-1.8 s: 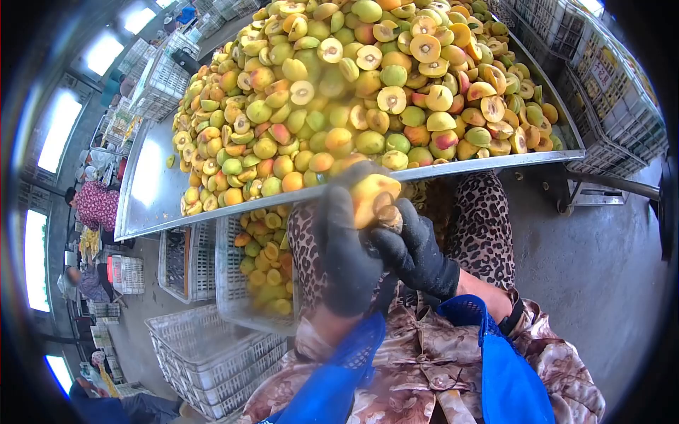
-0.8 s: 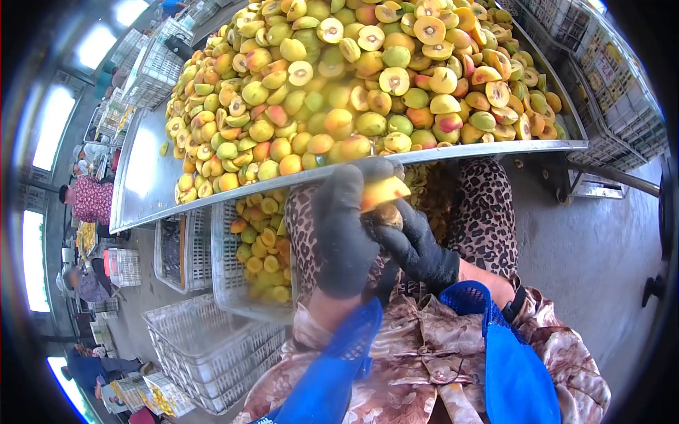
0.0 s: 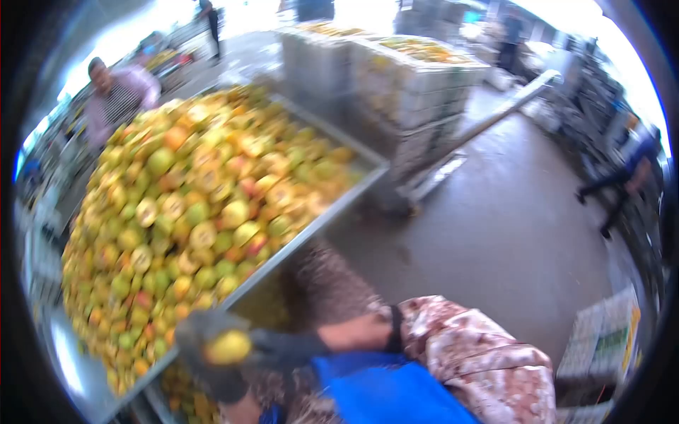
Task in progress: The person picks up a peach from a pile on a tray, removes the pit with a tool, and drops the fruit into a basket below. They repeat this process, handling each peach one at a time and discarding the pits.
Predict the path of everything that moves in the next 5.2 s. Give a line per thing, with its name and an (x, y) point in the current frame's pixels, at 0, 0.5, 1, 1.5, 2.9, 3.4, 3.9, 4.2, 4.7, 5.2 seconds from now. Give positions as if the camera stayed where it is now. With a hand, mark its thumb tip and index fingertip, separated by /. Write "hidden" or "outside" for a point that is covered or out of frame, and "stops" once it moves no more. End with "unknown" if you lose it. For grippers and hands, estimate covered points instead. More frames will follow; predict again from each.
metal pitting tool: hidden hidden (231, 376) (249, 336) (234, 320) (246, 329) (256, 336) (269, 324) (238, 282) (229, 302)
orange-yellow peach half: (227, 348) (227, 338) (203, 340) (175, 392) hidden hidden hidden hidden hidden hidden
yellow peach half: hidden hidden hidden hidden (207, 313) (179, 349) (163, 371) hidden hidden hidden
yellow-green peach half: (196, 214) (196, 214) (196, 214) (196, 214) (196, 214) (196, 214) (196, 214) (196, 214) (200, 265) (211, 296)
left hand: (186, 326)/(212, 331) (196, 318)/(225, 322) (169, 331)/(187, 327) (157, 396)/(158, 386) (179, 307)/(207, 301) (192, 317)/(203, 322) (151, 362)/(143, 357) (204, 242)/(186, 238) (196, 261)/(196, 249) (199, 294)/(198, 279)
right hand: (243, 364)/(226, 353) (247, 358)/(241, 359) (247, 385)/(235, 375) (256, 352)/(257, 335) (231, 335)/(228, 325) (238, 348)/(226, 342) (269, 353)/(266, 346) (276, 337)/(281, 324) (236, 296)/(236, 290) (227, 318)/(228, 306)

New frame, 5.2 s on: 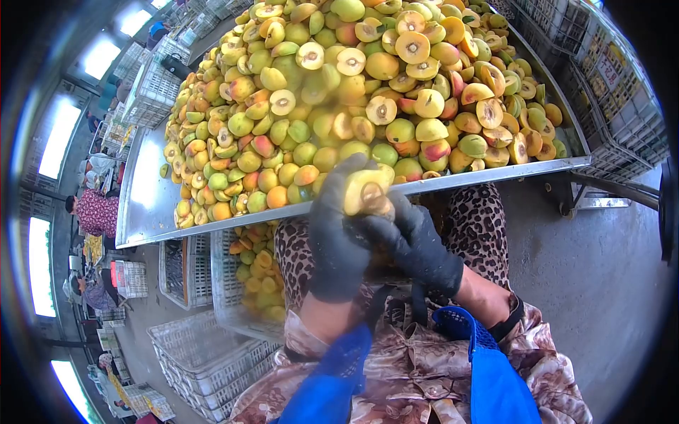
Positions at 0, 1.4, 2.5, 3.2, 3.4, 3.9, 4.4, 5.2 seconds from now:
metal pitting tool: (381, 206) (365, 245) (369, 237) (397, 254) (395, 264) hidden hidden hidden
yellow-green peach half: (366, 192) (339, 229) (353, 225) (388, 237) (383, 246) (395, 233) (395, 298) (320, 269)
left hand: (354, 185)/(359, 161) (295, 204)/(338, 202) (310, 205)/(343, 203) (344, 214)/(386, 216) (341, 206)/(388, 222) (360, 192)/(392, 210) (342, 268)/(389, 266) (269, 235)/(307, 252)
right hand: (368, 226)/(376, 208) (356, 263)/(369, 244) (357, 253)/(371, 243) (383, 272)/(384, 252) (381, 278)/(377, 259) (394, 259)/(381, 250) (385, 306)/(378, 283) (345, 325)/(325, 289)

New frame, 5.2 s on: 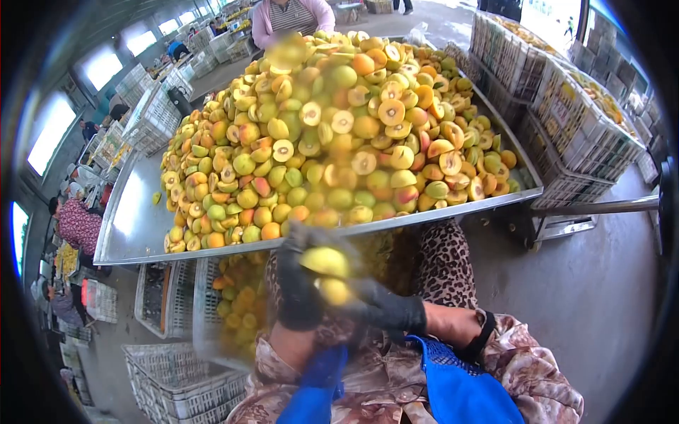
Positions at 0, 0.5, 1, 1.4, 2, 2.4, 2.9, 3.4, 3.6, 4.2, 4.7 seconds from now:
metal pitting tool: hidden (373, 270) (404, 215) (388, 233) (380, 258) (383, 254) (389, 247) (367, 263) (366, 263) (375, 271) (385, 275)
pale yellow peach half: (364, 162) (364, 162) (365, 188) (358, 229) (373, 238) (380, 237) (373, 234) (353, 254) (351, 255) (363, 259) (357, 287)
left hand: (291, 231)/(316, 248) (345, 167)/(340, 150) (363, 182)/(360, 174) (367, 233)/(359, 211) (353, 220)/(373, 226) (362, 220)/(380, 231) (352, 227)/(369, 216) (322, 236)/(345, 235) (325, 237)/(349, 238) (331, 236)/(358, 242) (347, 252)/(365, 272)
right hand: (342, 313)/(322, 290) (370, 281)/(373, 280) (390, 228)/(387, 223) (376, 243)/(377, 240) (372, 265)/(370, 259) (376, 262)/(371, 243) (386, 248)/(377, 261) (359, 275)/(362, 270) (360, 276)/(364, 268) (377, 278)/(358, 285) (352, 306)/(330, 286)

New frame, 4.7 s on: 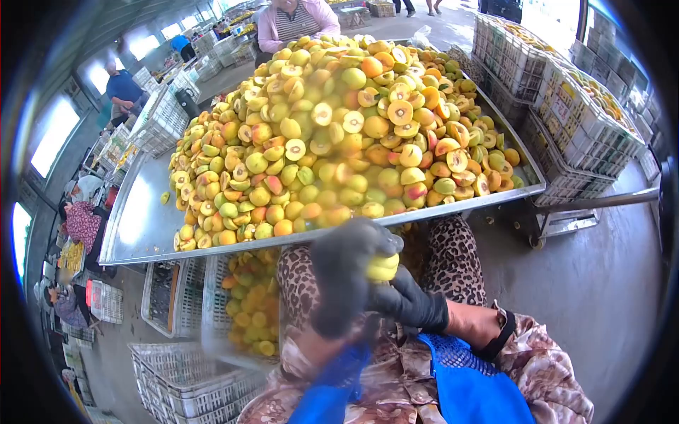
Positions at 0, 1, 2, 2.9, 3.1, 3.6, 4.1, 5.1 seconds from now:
metal pitting tool: (399, 265) (411, 273) (400, 205) (386, 236) (388, 230) hidden hidden (412, 257)
orange peach half: (353, 121) hidden (358, 225) (378, 220) (380, 216) (385, 216) (402, 249) hidden
left hand: (373, 232)/(386, 254) (357, 123)/(353, 108) (360, 226)/(359, 209) (353, 202)/(372, 203) (358, 200)/(374, 202) (368, 197)/(380, 204) (392, 216)/(396, 235) (346, 166)/(351, 149)
right hand: (371, 292)/(349, 273) (411, 283)/(411, 277) (388, 220)/(394, 215) (377, 251)/(379, 237) (379, 254)/(376, 232) (379, 244)/(368, 230) (399, 275)/(375, 256) (408, 269)/(412, 263)

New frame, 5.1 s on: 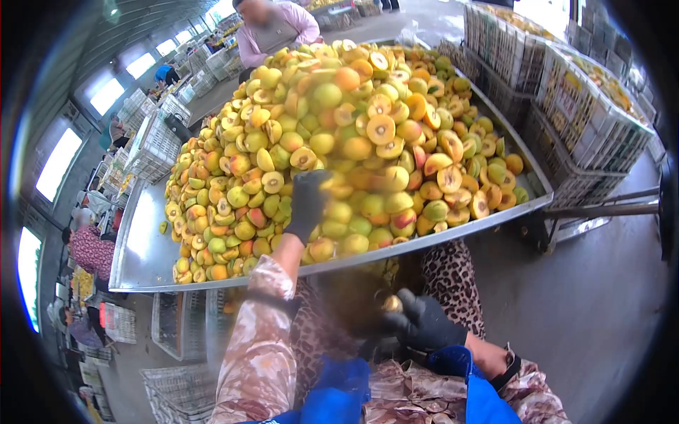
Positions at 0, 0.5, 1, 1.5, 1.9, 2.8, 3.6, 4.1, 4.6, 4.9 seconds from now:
metal pitting tool: (390, 303) (386, 286) (376, 284) (380, 305) (378, 309) (376, 318) (364, 269) (366, 283) (371, 283) (371, 289)
orange peach half: hidden (348, 221) (364, 277) (376, 289) (366, 311) hidden hidden hidden hidden hidden
yellow peach half: hidden hidden hidden hidden hidden hidden (347, 258) (353, 270) (360, 273) (360, 284)
left hand: (326, 196)/(329, 177) (337, 216)/(343, 201) (333, 251)/(369, 255) (357, 255)/(380, 275) (345, 265)/(373, 290) (296, 158)/(289, 139) (348, 258)/(346, 236) (325, 252)/(357, 251) (334, 257)/(361, 256) (328, 266)/(359, 265)
right hand: (385, 319)/(392, 308) (378, 303)/(386, 295) (369, 303)/(378, 293) (375, 315)/(370, 309) (366, 329)/(350, 308) (371, 328)/(382, 315) (354, 282)/(358, 273) (352, 292)/(359, 274) (355, 307)/(354, 289) (357, 304)/(364, 289)

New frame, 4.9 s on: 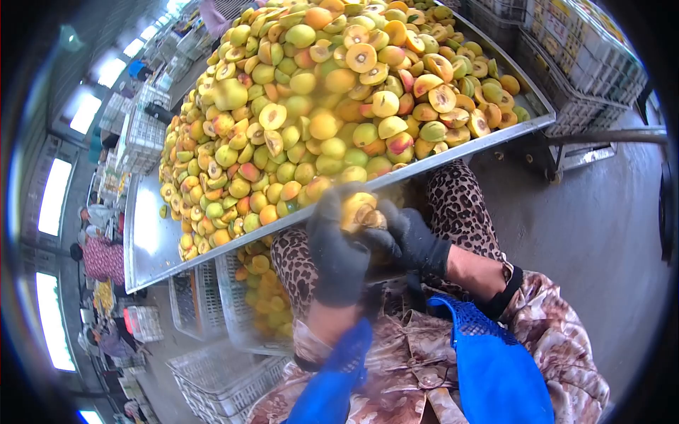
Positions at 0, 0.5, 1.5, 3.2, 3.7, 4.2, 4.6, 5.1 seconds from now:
metal pitting tool: (373, 219) hidden hidden hidden hidden hidden (383, 186) (367, 200)
yellow peach half: (359, 211) (359, 215) (269, 251) hidden hidden hidden hidden hidden
golden peach half: hidden hidden hidden hidden hidden hidden (356, 167) (353, 184)
left hand: (319, 195)/(354, 190) (340, 206)/(353, 193) (239, 235)/(267, 236) unknown
right hand: (361, 237)/(366, 220) (359, 249)/(359, 230) (360, 290)/(359, 278) unknown

